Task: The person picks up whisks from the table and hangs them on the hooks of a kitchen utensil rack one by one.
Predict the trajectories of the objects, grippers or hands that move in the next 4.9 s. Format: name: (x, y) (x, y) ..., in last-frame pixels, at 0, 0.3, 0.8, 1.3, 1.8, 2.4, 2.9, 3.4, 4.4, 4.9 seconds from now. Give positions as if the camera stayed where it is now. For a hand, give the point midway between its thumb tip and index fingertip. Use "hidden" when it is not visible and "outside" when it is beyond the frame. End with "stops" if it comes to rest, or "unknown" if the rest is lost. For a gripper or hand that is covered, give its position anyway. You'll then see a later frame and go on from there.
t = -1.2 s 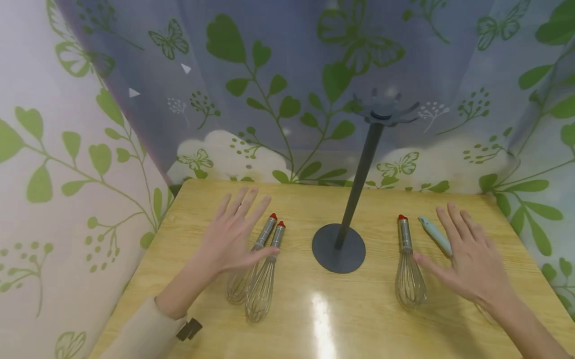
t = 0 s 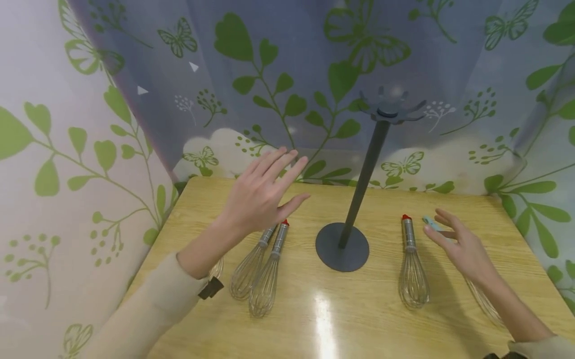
left hand: (307, 177) (317, 167) (332, 153) (348, 132) (364, 121) (373, 118) (374, 116) (371, 116) stops
right hand: (424, 215) (424, 214) (422, 209) (418, 209) (416, 212) (410, 217) (409, 219) (404, 219) (401, 222) (399, 222)

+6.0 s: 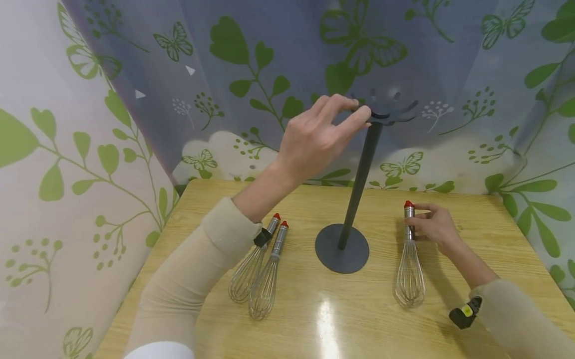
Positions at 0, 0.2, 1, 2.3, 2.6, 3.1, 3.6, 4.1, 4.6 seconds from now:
steel whisk with red cap: (410, 250) (409, 248) (411, 245) (408, 242) (407, 241) (409, 235) (412, 226) (416, 220) (419, 210)
right hand: (402, 210) (402, 209) (404, 203) (404, 192) (403, 191) (406, 186) (412, 179) (419, 173) (424, 164)

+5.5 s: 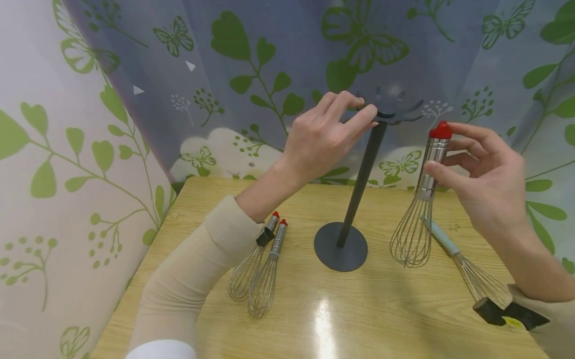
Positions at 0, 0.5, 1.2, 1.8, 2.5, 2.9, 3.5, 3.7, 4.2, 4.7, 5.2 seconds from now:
steel whisk with red cap: (425, 195) (429, 188) (432, 184) (435, 185) (432, 184) (428, 184) (421, 185) (416, 185) (407, 182) (402, 180) (396, 177)
right hand: (429, 149) (430, 143) (426, 136) (426, 137) (419, 138) (416, 140) (410, 142) (408, 143) (403, 142) (400, 142) (397, 141)

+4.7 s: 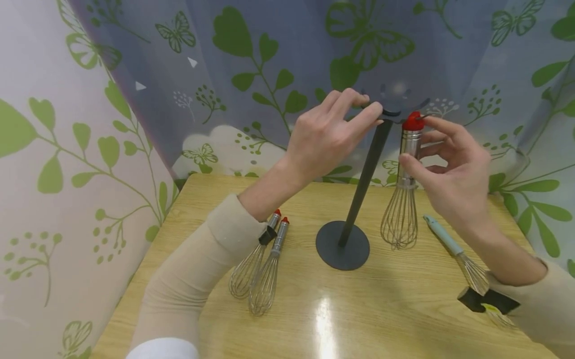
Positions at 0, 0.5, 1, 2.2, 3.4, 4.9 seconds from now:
steel whisk with red cap: (406, 181) (401, 178) (398, 173) (391, 170) stops
right hand: (404, 141) (402, 140) (400, 140) (406, 153) (432, 176) (434, 207)

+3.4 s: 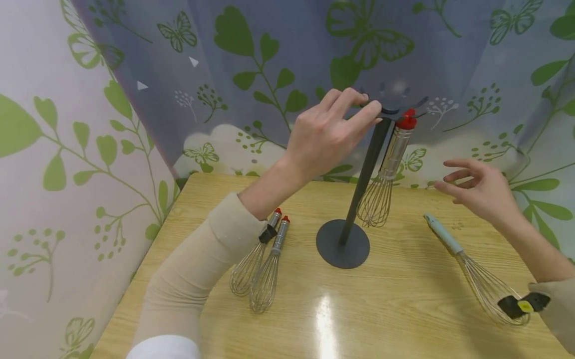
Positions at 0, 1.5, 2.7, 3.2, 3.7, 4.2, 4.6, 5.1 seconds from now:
whisk with teal handle: (465, 261) (465, 261) (465, 261) (463, 260) (462, 261) (461, 258) (460, 255) (459, 250)
right hand: (431, 174) (434, 206) (433, 222) (431, 224) (429, 225) (428, 222) (427, 218) (424, 211)

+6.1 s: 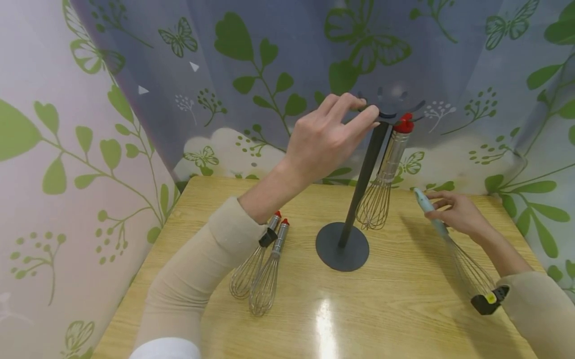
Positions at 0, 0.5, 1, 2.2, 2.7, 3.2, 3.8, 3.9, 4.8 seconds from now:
whisk with teal handle: (451, 243) (446, 240) (441, 236) (432, 224) (427, 216) (426, 210) (420, 198) (419, 195) (422, 180)
right hand: (417, 202) (416, 199) (415, 196) (417, 184) (416, 179) (416, 173) (413, 165) (412, 163) (418, 149)

